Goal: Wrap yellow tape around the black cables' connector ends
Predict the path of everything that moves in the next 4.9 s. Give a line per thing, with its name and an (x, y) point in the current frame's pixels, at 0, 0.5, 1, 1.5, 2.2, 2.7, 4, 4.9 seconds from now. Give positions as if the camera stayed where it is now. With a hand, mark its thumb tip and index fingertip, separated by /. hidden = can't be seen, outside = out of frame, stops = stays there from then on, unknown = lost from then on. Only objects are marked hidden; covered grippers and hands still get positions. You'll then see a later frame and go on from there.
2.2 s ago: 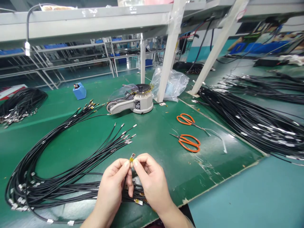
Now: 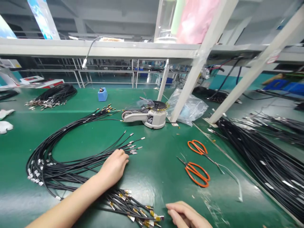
black cable with metal connector: (126, 156) (130, 160) (134, 166) (134, 166) (131, 169) (133, 170) stops
piece of yellow tape: hidden hidden hidden (140, 164) (134, 171) (141, 163) (134, 176) (134, 174)

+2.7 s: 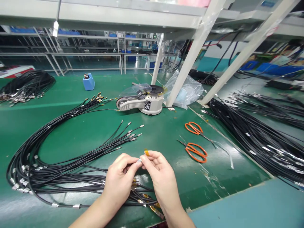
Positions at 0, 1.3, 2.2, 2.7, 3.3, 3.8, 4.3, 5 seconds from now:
black cable with metal connector: (139, 161) (138, 160) (140, 159) (137, 158) (137, 157) (136, 160) (135, 160) (133, 170)
piece of yellow tape: (147, 153) (141, 167) (141, 165) (141, 164) (139, 160) (137, 160) (137, 160) (134, 169)
left hand: (140, 161)/(142, 164) (132, 164)/(141, 167) (133, 164)/(142, 159) (134, 162)/(138, 159) (133, 161)/(137, 160) (134, 160)/(135, 167) (137, 159)/(133, 167) (137, 170)/(131, 180)
right hand: (142, 156)/(145, 153) (144, 169)/(137, 164) (145, 167)/(138, 163) (143, 167)/(138, 162) (141, 161)/(140, 162) (140, 161)/(138, 163) (140, 160)/(137, 162) (138, 167)/(135, 173)

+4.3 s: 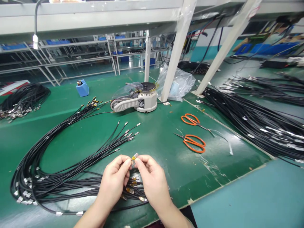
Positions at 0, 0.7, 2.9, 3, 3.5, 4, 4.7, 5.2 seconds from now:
black cable with metal connector: (132, 159) (129, 169) hidden hidden hidden hidden hidden hidden
piece of yellow tape: (133, 158) (130, 168) hidden hidden hidden hidden hidden hidden
left hand: (133, 157)/(131, 166) (132, 168)/(128, 179) unknown
right hand: (136, 158)/(134, 161) (133, 165)/(132, 171) (137, 89)/(136, 91) (133, 103)/(133, 106) (122, 163)/(126, 170) (119, 162)/(124, 168) (118, 163)/(123, 168) (120, 161)/(122, 167)

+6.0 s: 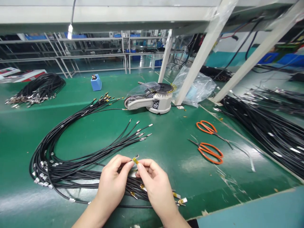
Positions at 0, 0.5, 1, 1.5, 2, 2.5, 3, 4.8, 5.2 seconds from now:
black cable with metal connector: (133, 160) (132, 159) (131, 158) (130, 158) (129, 160) (127, 173) (139, 170) hidden hidden
black cable with metal connector: hidden hidden hidden hidden hidden hidden hidden (149, 156) (144, 153)
piece of yellow tape: (135, 161) (133, 159) (131, 158) (131, 158) (130, 158) (127, 173) (141, 169) hidden hidden
left hand: (132, 161)/(133, 165) (133, 160)/(131, 167) (132, 158)/(130, 165) (132, 158)/(129, 165) (131, 159)/(129, 168) (129, 169)/(125, 181) (136, 171)/(140, 174) (148, 158)/(151, 155) (142, 155)/(146, 152)
right hand: (138, 162)/(136, 164) (135, 159)/(133, 161) (133, 159)/(132, 162) (132, 159)/(131, 162) (131, 159)/(130, 163) (130, 169)/(127, 172) (147, 169)/(144, 172) (167, 88)/(166, 90) (159, 131)/(157, 136)

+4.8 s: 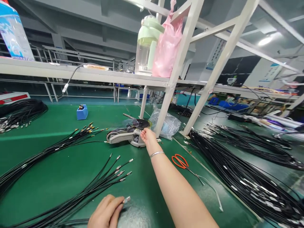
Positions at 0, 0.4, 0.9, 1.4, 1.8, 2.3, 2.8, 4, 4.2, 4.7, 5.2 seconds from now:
black cable with metal connector: (124, 201) (118, 198) (121, 204) (122, 204) (122, 201) (119, 201) (119, 206) (116, 212) outside (126, 224) outside
piece of yellow tape: hidden (134, 177) (126, 212) (124, 212) (124, 211) (122, 203) (121, 207) (118, 210) outside (129, 224) (133, 227)
left hand: (122, 205)/(126, 200) (116, 200)/(121, 196) (116, 210)/(123, 210) (113, 212)/(125, 209) (114, 210)/(123, 199) (115, 208)/(119, 203) (115, 207)/(118, 213) (117, 211)/outside outside (121, 227)/(128, 225) outside
right hand: (144, 124)/(144, 125) (134, 170)/(133, 175) (127, 214)/(120, 210) (126, 215)/(119, 208) (125, 213)/(119, 206) (127, 208)/(126, 206) (122, 209)/(121, 215) (120, 210)/(120, 218) (113, 226)/(113, 226) (137, 227)/(135, 227) outside

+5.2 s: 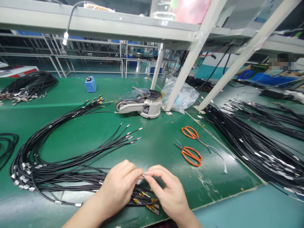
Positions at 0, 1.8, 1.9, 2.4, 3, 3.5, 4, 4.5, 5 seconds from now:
piece of yellow tape: hidden hidden (159, 97) (134, 158) (134, 158) (134, 159) (134, 158) (131, 157) (130, 156)
left hand: (138, 176)/(144, 175) (129, 156)/(132, 152) (127, 155)/(129, 153) (126, 158)/(131, 155) (123, 160)/(134, 159) (123, 161)/(136, 153) (126, 158)/(131, 157) (125, 158)/(129, 158) (128, 156)/(128, 164)
right hand: (147, 175)/(146, 178) (158, 94)/(158, 95) (156, 102)/(154, 103) (134, 158)/(130, 157) (136, 161)/(130, 157) (136, 161)/(130, 156) (137, 164)/(132, 156) (133, 157)/(131, 163) (132, 157)/(130, 161)

